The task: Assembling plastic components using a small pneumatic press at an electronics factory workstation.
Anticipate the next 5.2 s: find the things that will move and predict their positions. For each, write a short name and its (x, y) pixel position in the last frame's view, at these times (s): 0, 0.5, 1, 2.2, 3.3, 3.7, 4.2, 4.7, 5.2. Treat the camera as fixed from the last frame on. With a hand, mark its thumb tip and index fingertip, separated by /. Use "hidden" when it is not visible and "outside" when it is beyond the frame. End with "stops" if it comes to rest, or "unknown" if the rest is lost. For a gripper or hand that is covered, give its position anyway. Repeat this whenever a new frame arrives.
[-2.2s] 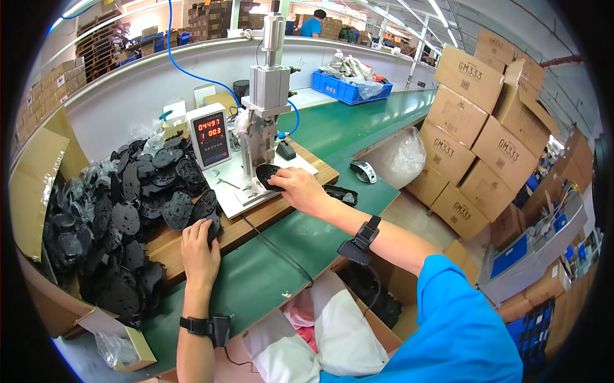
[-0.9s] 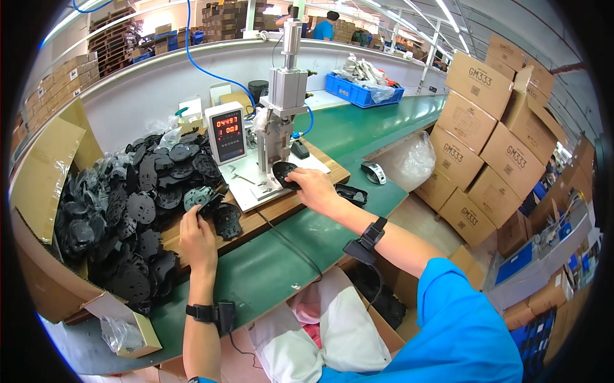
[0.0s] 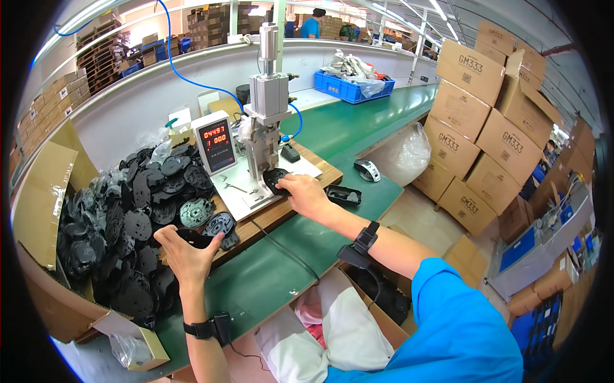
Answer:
black oval plastic base plate: (276, 181) (280, 182) (275, 182) (357, 232) (382, 284) hidden hidden hidden hidden
black oval plastic base plate: (193, 239) (200, 255) (191, 254) (272, 184) (273, 181) (277, 184) (272, 178) (285, 179) (278, 183)
black oval plastic base plate: (220, 226) (220, 226) (220, 226) (220, 226) (220, 226) (220, 226) (220, 226) (220, 226) (201, 229)
left hand: (216, 235)/(175, 229) (219, 266)/(182, 233) (200, 281)/(194, 259) (272, 203)/(281, 183) (278, 199)/(284, 178) (284, 199)/(280, 181) (288, 199)/(280, 181) (254, 218)/(249, 193) (208, 255)/(198, 239)
right hand: (292, 194)/(280, 187) (293, 195)/(284, 190) (286, 196)/(278, 192) (369, 247)/(364, 232) (378, 287)/(376, 280) (286, 245)/(276, 235) (281, 204)/(266, 188) (295, 194)/(287, 183) (290, 199)/(283, 189)

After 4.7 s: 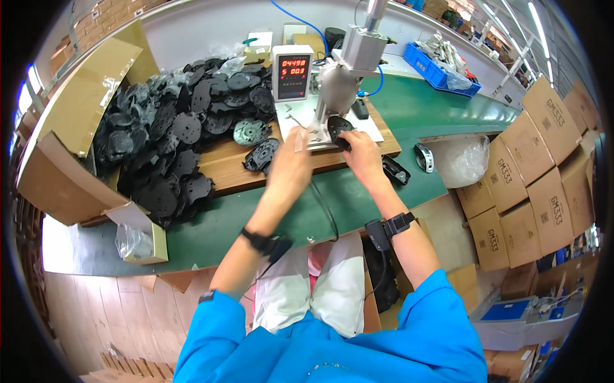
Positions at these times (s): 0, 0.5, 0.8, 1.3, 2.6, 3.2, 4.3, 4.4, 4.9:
black oval plastic base plate: (340, 132) (331, 133) (337, 132) (393, 266) hidden hidden hidden hidden hidden
black oval plastic base plate: (261, 154) (241, 153) (290, 145) (331, 134) (330, 134) (337, 131) (333, 130) (337, 129) (390, 255)
black oval plastic base plate: (270, 168) (270, 168) (270, 168) (270, 168) (270, 168) (270, 168) (299, 150) (305, 148) (331, 129)
left hand: (297, 158)/(301, 134) (239, 178)/(235, 161) (275, 168)/(285, 144) (320, 155)/(333, 137) (323, 151)/(332, 133) (308, 167)/(313, 133) (284, 171)/(295, 152) (291, 170)/(303, 151) (325, 147)/(335, 132)
right hand: (343, 150)/(340, 137) (337, 153)/(334, 141) (342, 149)/(342, 136) (394, 274)/(398, 266) (358, 203)/(360, 181) (340, 147)/(337, 137) (339, 145)/(335, 135) (342, 142)/(338, 133) (391, 268)/(392, 255)

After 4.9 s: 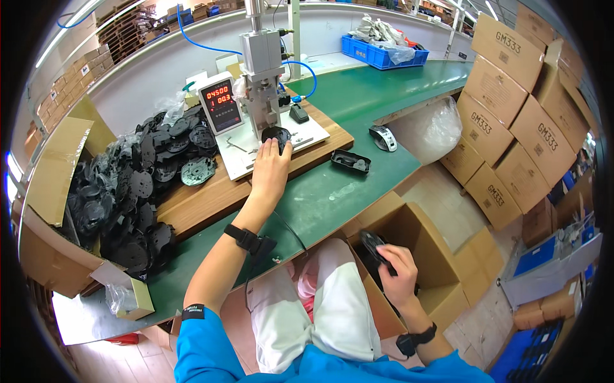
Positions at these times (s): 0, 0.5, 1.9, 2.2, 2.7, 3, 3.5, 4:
black oval plastic base plate: (377, 251) (398, 286) hidden hidden hidden hidden hidden hidden
black oval plastic base plate: (276, 139) (277, 141) (279, 141) (276, 142) (277, 140) (282, 148) (393, 271) (402, 281)
black oval plastic base plate: (199, 170) (199, 170) (197, 172) (208, 190) (211, 193) (233, 177) (294, 146) (279, 137)
left hand: (279, 159)/(284, 141) (282, 160)/(285, 144) (215, 181)/(199, 160) (230, 192)/(216, 181) (219, 211)/(216, 193) (236, 188)/(231, 173) (289, 171)/(300, 147) (283, 153)/(284, 139)
right hand: (386, 264)/(381, 249) (391, 287)/(389, 279) (296, 155)/(284, 145) (292, 157)/(282, 148) (290, 156)/(281, 146) (296, 159)/(290, 148) (393, 275)/(394, 265) (396, 280)/(396, 272)

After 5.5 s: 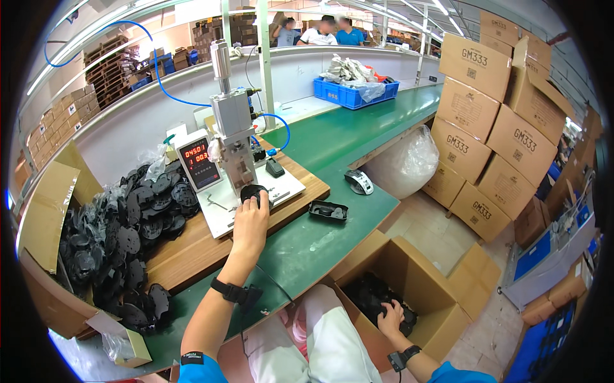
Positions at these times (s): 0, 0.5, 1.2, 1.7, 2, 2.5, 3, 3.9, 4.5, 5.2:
black oval plastic base plate: (254, 196) (257, 197) (258, 197) (250, 200) (254, 198) (255, 197) (269, 202) (395, 319) hidden hidden
black oval plastic base plate: hidden hidden hidden (160, 296) (165, 294) (177, 283) (233, 241) (252, 197) (254, 197) (256, 194)
black oval plastic base plate: (158, 300) (158, 300) (158, 300) (161, 289) (178, 280) (200, 299) stops
left hand: (257, 214)/(260, 193) (260, 212)/(257, 194) (220, 263)/(203, 238) (174, 304)/(157, 288) (183, 292)/(158, 287) (197, 296)/(179, 286) (232, 259)/(234, 237) (255, 213)/(262, 198) (259, 213)/(265, 197) (262, 210)/(267, 195)
right hand: (383, 314)/(383, 307) (294, 235)/(282, 210) (275, 207)/(264, 200) (266, 213)/(256, 205) (268, 206)/(262, 204) (269, 210)/(260, 202) (277, 208)/(269, 193) (384, 319)/(383, 313) (373, 323)/(374, 319) (376, 326)/(376, 322)

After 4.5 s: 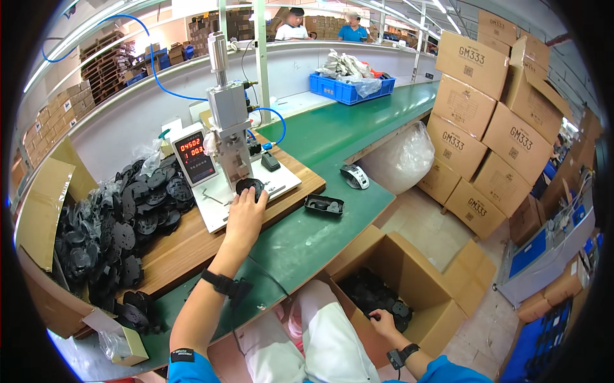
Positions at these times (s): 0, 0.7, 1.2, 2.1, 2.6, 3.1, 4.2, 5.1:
black oval plastic base plate: (250, 190) (253, 187) (251, 188) (249, 189) (255, 189) (249, 196) (307, 247) (388, 317)
black oval plastic base plate: (196, 293) (196, 293) (196, 293) (196, 293) (196, 293) (206, 314) (240, 250) (253, 191)
left hand: (256, 206)/(262, 190) (259, 203)/(264, 188) (254, 205)/(260, 190) (254, 207)/(254, 175) (249, 265)/(238, 236) (229, 348)/(211, 322) (231, 269)/(241, 246) (255, 208)/(260, 192)
right hand: (370, 318)/(370, 314) (372, 321)/(373, 317) (375, 323)/(376, 318) (288, 227)/(277, 205) (270, 201)/(260, 192) (263, 206)/(252, 201) (314, 255)/(313, 245) (379, 318)/(379, 312)

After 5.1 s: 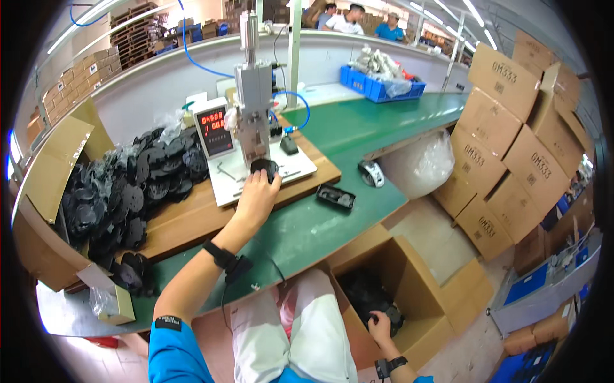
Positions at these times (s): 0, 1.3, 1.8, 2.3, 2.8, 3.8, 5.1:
black oval plastic base plate: (265, 171) (261, 173) (261, 175) (266, 171) (261, 172) (289, 198) (370, 309)
black oval plastic base plate: hidden (125, 277) (132, 275) (138, 259) (220, 271) (253, 199) (267, 169)
left hand: (265, 189)/(273, 174) (186, 292)/(167, 268) (130, 278)/(123, 263) (126, 254)/(124, 251) (215, 272)/(212, 256) (250, 219)/(259, 200) (270, 189)/(275, 174)
right hand: (370, 319)/(370, 313) (283, 183)/(273, 171) (283, 184)/(272, 173) (283, 183)/(273, 171) (276, 182)/(268, 179) (306, 213)/(294, 199) (361, 304)/(362, 297)

